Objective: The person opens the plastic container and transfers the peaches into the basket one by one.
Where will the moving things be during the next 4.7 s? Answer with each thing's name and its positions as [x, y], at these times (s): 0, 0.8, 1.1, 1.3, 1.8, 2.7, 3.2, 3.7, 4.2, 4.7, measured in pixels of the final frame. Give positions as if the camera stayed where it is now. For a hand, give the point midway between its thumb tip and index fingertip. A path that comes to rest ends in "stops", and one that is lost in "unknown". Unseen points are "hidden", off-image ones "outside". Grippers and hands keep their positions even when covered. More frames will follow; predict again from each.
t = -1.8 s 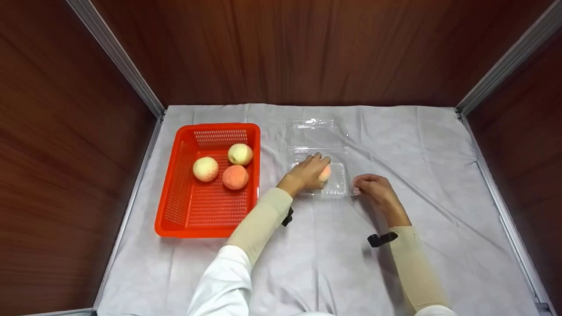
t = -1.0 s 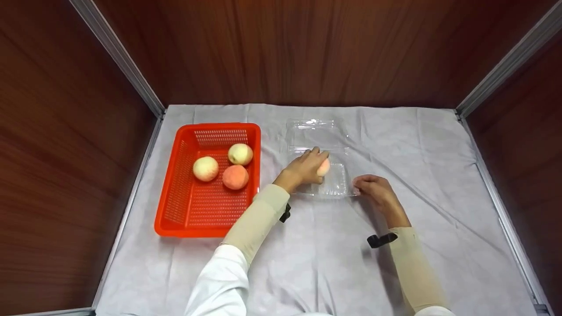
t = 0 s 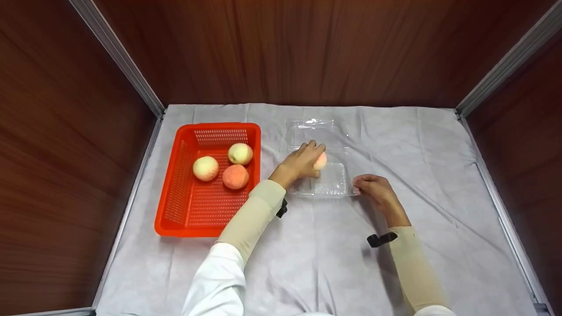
pink and yellow peach: [317, 160] [314, 156] [311, 154] [311, 153] [308, 150] [300, 145] [297, 140] [291, 137] [285, 134] [276, 131]
left hand: [325, 161] [321, 158] [319, 156] [318, 155] [315, 153] [308, 145] [304, 139] [299, 137] [293, 134] [285, 131]

